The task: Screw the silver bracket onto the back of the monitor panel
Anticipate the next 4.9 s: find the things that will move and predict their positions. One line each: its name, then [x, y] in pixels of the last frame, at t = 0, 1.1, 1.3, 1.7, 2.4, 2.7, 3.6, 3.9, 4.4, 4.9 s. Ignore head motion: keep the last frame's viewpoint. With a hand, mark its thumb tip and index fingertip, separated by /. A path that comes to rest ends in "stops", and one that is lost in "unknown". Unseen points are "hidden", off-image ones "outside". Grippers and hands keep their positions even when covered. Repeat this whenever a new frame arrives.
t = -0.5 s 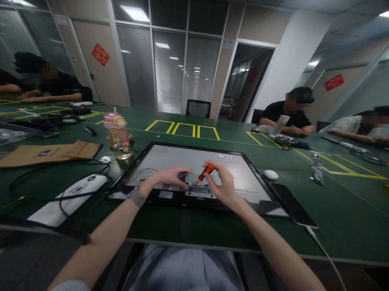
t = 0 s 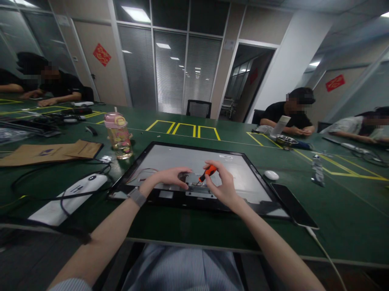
right hand: [207, 175]/[205, 163] [210, 175]/[209, 167] [205, 174]/[209, 168] [205, 176]/[209, 170] [206, 175]/[207, 173] [208, 174]/[208, 172] [209, 170]/[207, 159] [208, 172]/[204, 166] [207, 173]/[203, 166] [207, 173]/[203, 162]

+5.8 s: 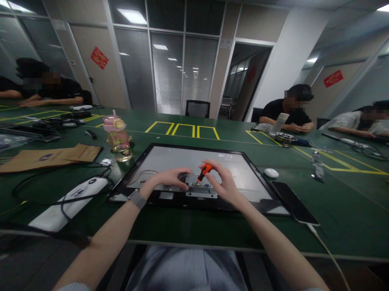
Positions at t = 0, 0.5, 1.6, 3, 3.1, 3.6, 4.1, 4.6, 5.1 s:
right hand: [206, 175]/[202, 162] [205, 176]/[201, 165] [206, 172]/[203, 159] [210, 168]/[207, 158] [211, 168]/[207, 157] [207, 174]/[203, 159] [209, 172]/[204, 160] [209, 171]/[206, 161] [205, 174]/[203, 164]

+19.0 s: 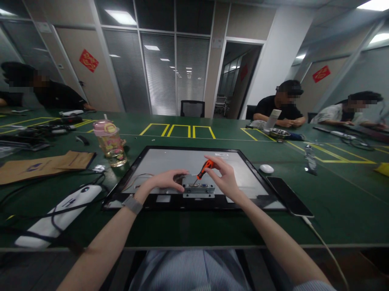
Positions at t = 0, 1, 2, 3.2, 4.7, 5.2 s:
orange and black screwdriver: [202, 172] [203, 175] [203, 173] [215, 169] stops
right hand: [208, 169]/[205, 156] [207, 169]/[206, 165] [208, 169]/[204, 164] [212, 165]/[216, 155] [210, 167]/[212, 156] [208, 168]/[212, 157]

